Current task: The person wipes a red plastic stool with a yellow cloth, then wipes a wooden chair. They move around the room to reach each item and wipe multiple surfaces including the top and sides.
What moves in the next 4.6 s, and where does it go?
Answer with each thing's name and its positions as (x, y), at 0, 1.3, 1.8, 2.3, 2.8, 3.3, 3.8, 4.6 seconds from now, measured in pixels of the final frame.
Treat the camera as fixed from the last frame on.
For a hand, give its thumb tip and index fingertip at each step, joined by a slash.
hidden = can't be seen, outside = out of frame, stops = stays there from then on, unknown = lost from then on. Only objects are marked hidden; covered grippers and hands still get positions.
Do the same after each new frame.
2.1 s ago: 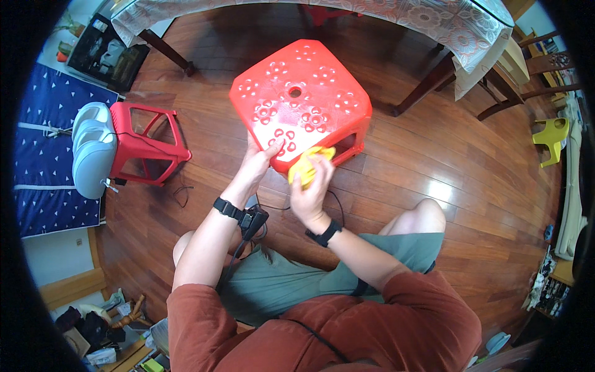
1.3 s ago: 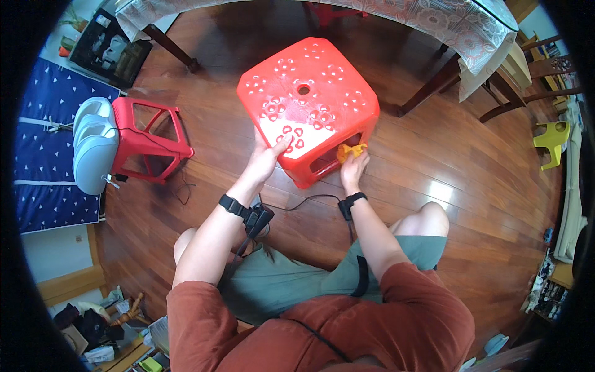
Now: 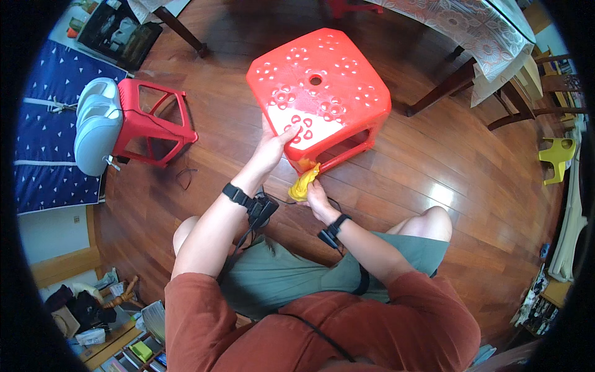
red plastic stool: (319, 96) (320, 95) (318, 93) (295, 76) (290, 82) stops
yellow cloth: (304, 181) (332, 165) (341, 152) (360, 82) (347, 76) (357, 84) (341, 137) (337, 138)
left hand: (296, 124)/(277, 106) (265, 74)/(237, 69) (273, 68)/(249, 56) (261, 88)/(236, 76) (261, 103)/(238, 94) (257, 96)/(230, 81) stops
right hand: (309, 179)/(305, 176) (343, 163)/(342, 151) (356, 118)/(356, 112) (352, 51)/(339, 61) (339, 48)/(331, 51) (337, 96)/(352, 76) (345, 131)/(355, 124) (334, 145)/(345, 134)

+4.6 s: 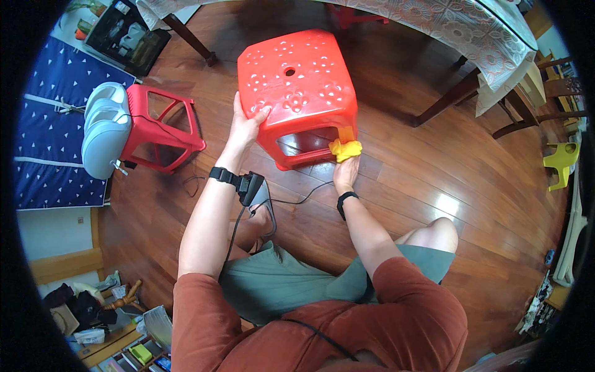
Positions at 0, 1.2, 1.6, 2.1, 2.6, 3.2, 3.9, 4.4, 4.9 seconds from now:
yellow cloth: (345, 149) (299, 159) (313, 159) (299, 162) (348, 123) (330, 125) (274, 112) (337, 77) (334, 89)
left hand: (268, 107)/(241, 90) (270, 107)/(240, 92) (269, 106)/(241, 90) (271, 106)/(243, 91) (270, 107)/(243, 90) (270, 105)/(246, 88) (263, 98)/(244, 88) (266, 105)/(246, 79) (287, 117)/(281, 96)
right hand: (342, 155)/(352, 144) (295, 168)/(301, 155) (318, 165)/(322, 155) (306, 167)/(311, 156) (336, 126)/(356, 114) (319, 137)/(318, 125) (276, 137)/(265, 113) (340, 88)/(338, 66) (336, 111)/(329, 84)

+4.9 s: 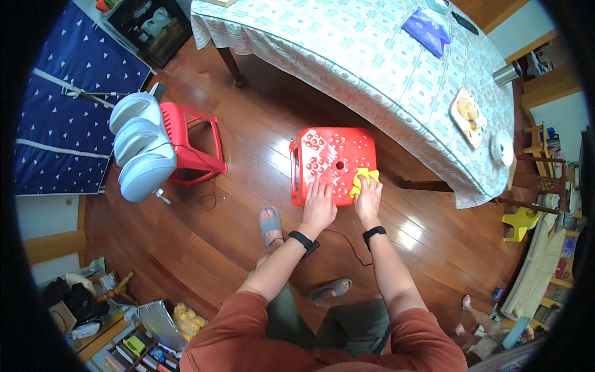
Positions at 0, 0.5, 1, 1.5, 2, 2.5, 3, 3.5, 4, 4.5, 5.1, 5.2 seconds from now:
yellow cloth: (363, 180) (373, 267) (366, 257) (369, 264) (144, 337) (56, 269) (30, 210) hidden hidden hidden (33, 225) (34, 225)
left hand: (333, 201)/(332, 185) (257, 264)/(267, 250) (211, 322)/(216, 299) outside/(154, 363) (111, 354)/(106, 344) (95, 338)/(91, 329) (82, 332)/(79, 325) (85, 339)/(82, 334) (90, 342)/(87, 338) (104, 342)/(104, 337) (101, 336)/(102, 329) (101, 335)/(102, 328)
right hand: (360, 195)/(362, 177) (381, 266)/(378, 249) (381, 257)/(371, 229) (385, 254)/(361, 233) (147, 339)/(125, 317) (43, 252)/(46, 243) unknown

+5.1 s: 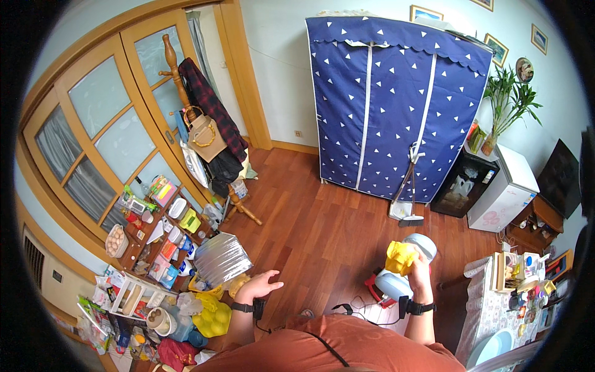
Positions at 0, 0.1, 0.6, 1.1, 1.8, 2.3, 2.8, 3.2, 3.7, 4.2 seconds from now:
yellow cloth: (401, 257) (401, 257) (400, 259) (403, 261) (403, 263) (404, 267) (365, 284) (371, 290) (389, 287) (390, 305)
left hand: (281, 284)/(275, 272) (282, 285)/(276, 273) (284, 285)/(278, 273) (284, 287)/(279, 276) (284, 287)/(279, 275) (291, 278)/(291, 268) (354, 294)/(360, 265) (360, 285)/(367, 270) (365, 280)/(366, 273) (384, 320)/(388, 293)
right hand: (409, 252)/(404, 246) (409, 253)/(404, 246) (409, 255)/(404, 249) (411, 258)/(406, 251) (412, 260)/(407, 252) (414, 267)/(410, 256) (373, 285)/(367, 270) (379, 291)/(372, 278) (421, 290)/(408, 286) (395, 304)/(385, 302)

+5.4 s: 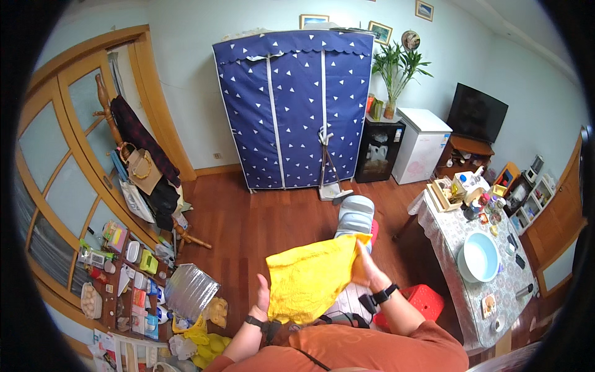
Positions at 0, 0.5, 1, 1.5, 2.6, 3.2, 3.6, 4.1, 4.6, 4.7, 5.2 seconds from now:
yellow cloth: (311, 277) (344, 285) (309, 294) (289, 299) (297, 303) (283, 300) (275, 303) (298, 311) (313, 353) (310, 360) (290, 340)
left hand: (255, 274)/(289, 273) (311, 285)/(319, 282) (288, 288)/(298, 284) (273, 287)/(283, 286) (279, 292)/(289, 292) (269, 290)/(280, 289) (264, 292)/(274, 293) (295, 304)/(304, 305) (306, 344)/(316, 343) (304, 350)/(313, 350) (282, 333)/(291, 334)
right hand: (357, 241)/(336, 246) (373, 279)/(367, 274) (379, 275)/(379, 272) (393, 269)/(391, 265) (412, 240)/(407, 228) (388, 243)/(388, 227) (379, 267)/(381, 261) (423, 331)/(422, 328) outside outside outside

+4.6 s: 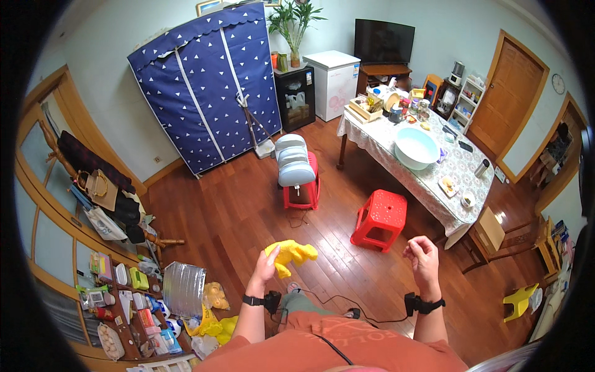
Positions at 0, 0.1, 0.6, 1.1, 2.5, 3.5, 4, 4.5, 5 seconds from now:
yellow cloth: (290, 255) (292, 265) (266, 254) (255, 244) (321, 201) (394, 221) (489, 257) (523, 290) (543, 291)
left hand: (278, 246)/(288, 245) (280, 254)/(290, 253) (256, 248)/(265, 249) (251, 232)/(259, 235) (318, 191)/(324, 194) (397, 208)/(399, 214) (494, 246)/(492, 249) (530, 279)/(524, 285) (548, 287)/(542, 294)
right hand: (411, 242)/(410, 243) (415, 251)/(413, 251) (367, 239)/(367, 236) (382, 228)/(377, 231) (432, 200)/(430, 207) (461, 289)/(461, 287) (487, 349)/(488, 345) (503, 360)/(503, 359) (507, 368)/(506, 368)

